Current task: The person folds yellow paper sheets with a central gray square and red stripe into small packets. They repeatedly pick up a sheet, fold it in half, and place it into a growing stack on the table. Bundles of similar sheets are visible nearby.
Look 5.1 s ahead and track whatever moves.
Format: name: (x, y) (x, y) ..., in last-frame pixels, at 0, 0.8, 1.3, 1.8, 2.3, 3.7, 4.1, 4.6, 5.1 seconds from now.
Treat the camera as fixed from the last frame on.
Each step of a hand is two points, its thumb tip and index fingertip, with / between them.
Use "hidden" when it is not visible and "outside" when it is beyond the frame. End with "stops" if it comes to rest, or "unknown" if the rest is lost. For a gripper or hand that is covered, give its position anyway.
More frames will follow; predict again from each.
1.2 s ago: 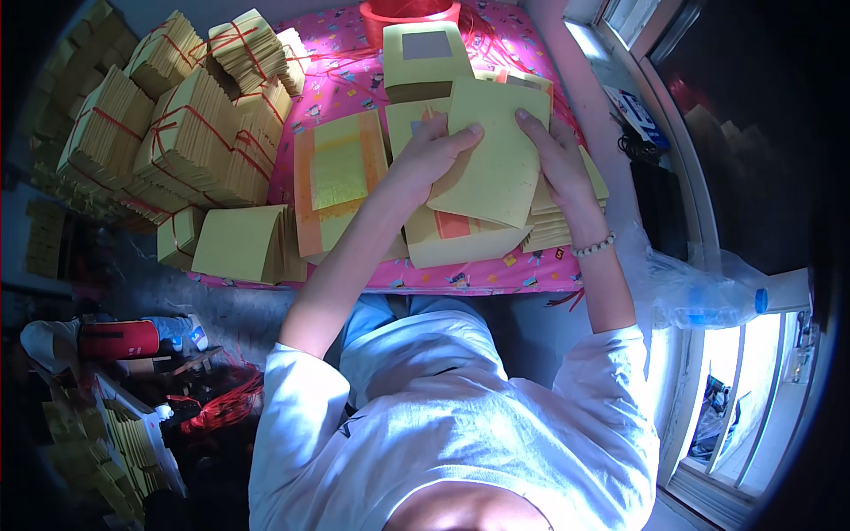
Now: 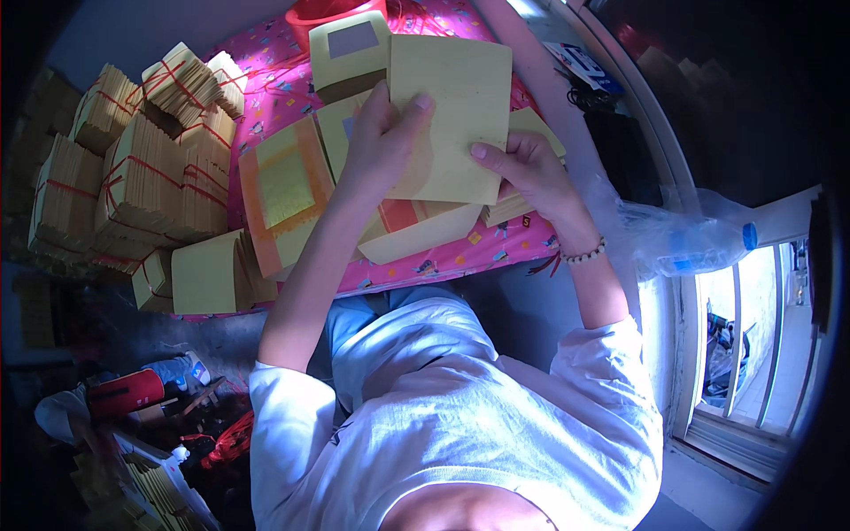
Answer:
folded yellow paper packet: (448, 119) (488, 137) (521, 114) (512, 160) (510, 144) (522, 127) stops
yellow paper sheets with gray square and red stripe: (348, 143) (348, 143) (348, 143) (348, 143) (348, 143) (378, 165) (380, 162) (368, 149) (401, 131)
left hand: (429, 98)/(426, 85) (479, 113)/(467, 104) (490, 105)/(473, 79) (502, 215)/(500, 198) (540, 265)/(543, 237) (379, 246)/(375, 227) (387, 235)/(379, 215) (410, 213)/(397, 184) (374, 184)/(374, 162)
right hand: (475, 147)/(467, 157) (539, 115)/(523, 120) (554, 116)/(563, 111) (546, 153)/(554, 139) (537, 135)/(538, 131) (439, 202)/(434, 192) (437, 203)/(436, 197) (433, 194)/(432, 178) (419, 179)/(430, 99)

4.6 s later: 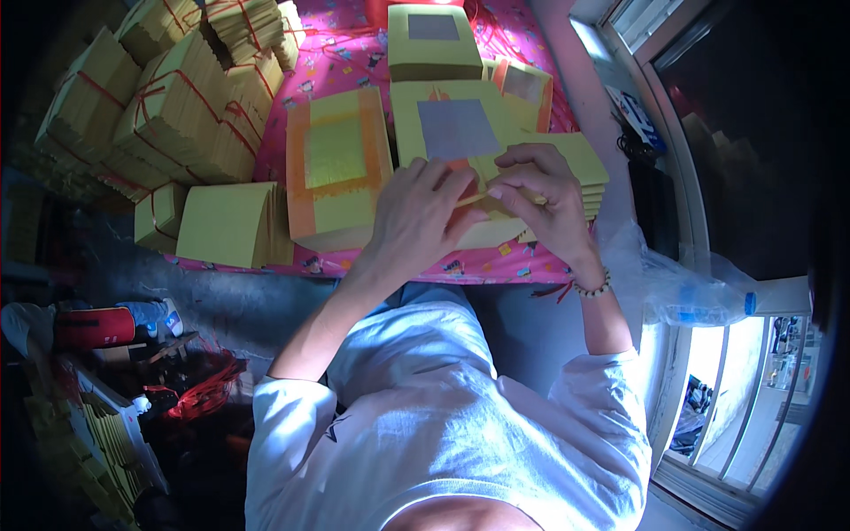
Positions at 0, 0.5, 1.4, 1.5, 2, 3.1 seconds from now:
yellow paper sheets with gray square and red stripe: (450, 137) (489, 132) (483, 127) (484, 126) (492, 135) (492, 129)
left hand: (470, 211)/(467, 179) (457, 172)/(458, 152) (468, 114)/(468, 96) (467, 109)/(471, 95) (471, 134)/(469, 104) (482, 103)/(484, 99)
right hand: (498, 198)/(501, 183) (499, 180)/(517, 109) (490, 130)/(496, 97) (489, 132)/(502, 93) (489, 162)/(510, 104) (503, 118)/(497, 105)

